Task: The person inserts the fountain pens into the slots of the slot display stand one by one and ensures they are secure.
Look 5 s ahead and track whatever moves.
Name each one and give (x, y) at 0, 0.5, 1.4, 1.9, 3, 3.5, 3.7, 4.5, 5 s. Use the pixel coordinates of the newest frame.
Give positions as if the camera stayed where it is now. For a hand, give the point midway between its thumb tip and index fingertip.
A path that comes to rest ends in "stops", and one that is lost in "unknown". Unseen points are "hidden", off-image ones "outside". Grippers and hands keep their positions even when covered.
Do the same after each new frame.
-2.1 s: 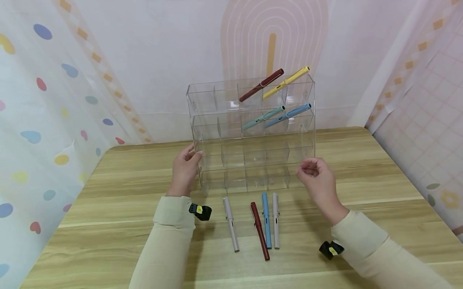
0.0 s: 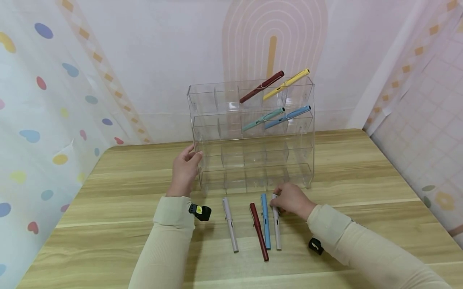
pale pink fountain pen: (277, 222) (279, 222) (280, 203) (281, 179) (289, 144) (281, 145) (278, 145) (269, 148) (267, 148)
right hand: (261, 200) (262, 200) (269, 175) (280, 157) (299, 138) (288, 142) (283, 142) (271, 145) (269, 144)

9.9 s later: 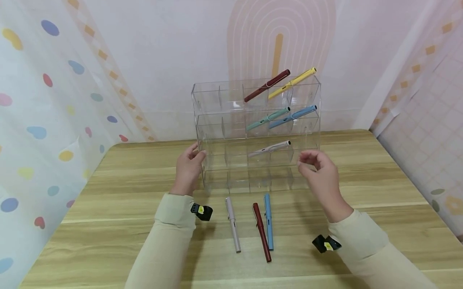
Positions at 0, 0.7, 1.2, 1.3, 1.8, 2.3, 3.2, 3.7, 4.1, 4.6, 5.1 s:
light blue fountain pen: (269, 222) (269, 222) (269, 222) (269, 222) (269, 222) (269, 222) (271, 221) (276, 210) (283, 197) (301, 170) (316, 148)
right hand: (287, 159) (270, 187) (263, 192) (262, 193) (255, 197) (252, 201) (254, 196) (265, 183) (278, 171) (303, 152) (326, 136)

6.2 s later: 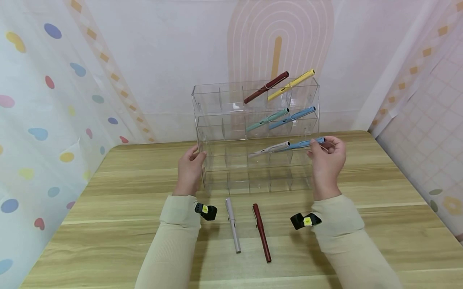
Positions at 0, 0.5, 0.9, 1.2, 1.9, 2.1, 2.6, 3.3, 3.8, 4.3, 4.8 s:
right hand: (306, 139) (299, 141) (297, 141) (295, 142) (300, 143) (302, 150) (282, 173) (253, 196) (245, 204) (242, 211) (241, 211)

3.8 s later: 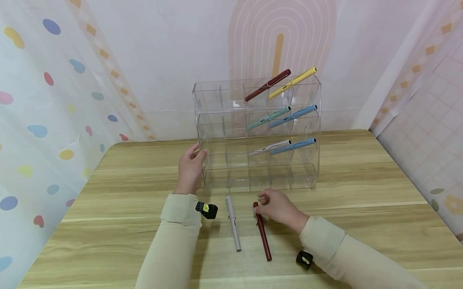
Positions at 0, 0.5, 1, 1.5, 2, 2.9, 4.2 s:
dark red fountain pen: (263, 231) (262, 231) (264, 230) (264, 227) (264, 216) (270, 182) (275, 169)
right hand: (245, 203) (242, 209) (241, 210) (245, 203) (251, 190) (273, 165) (280, 164)

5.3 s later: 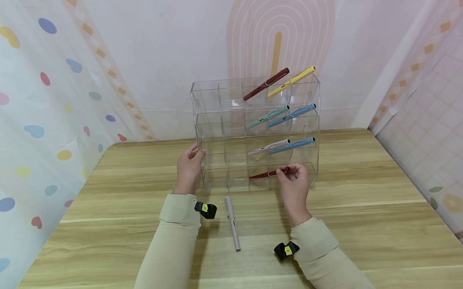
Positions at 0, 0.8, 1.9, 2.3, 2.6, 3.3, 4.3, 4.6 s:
right hand: (271, 168) (271, 170) (251, 196) (235, 199) (225, 199) (218, 200) (215, 203) (217, 206)

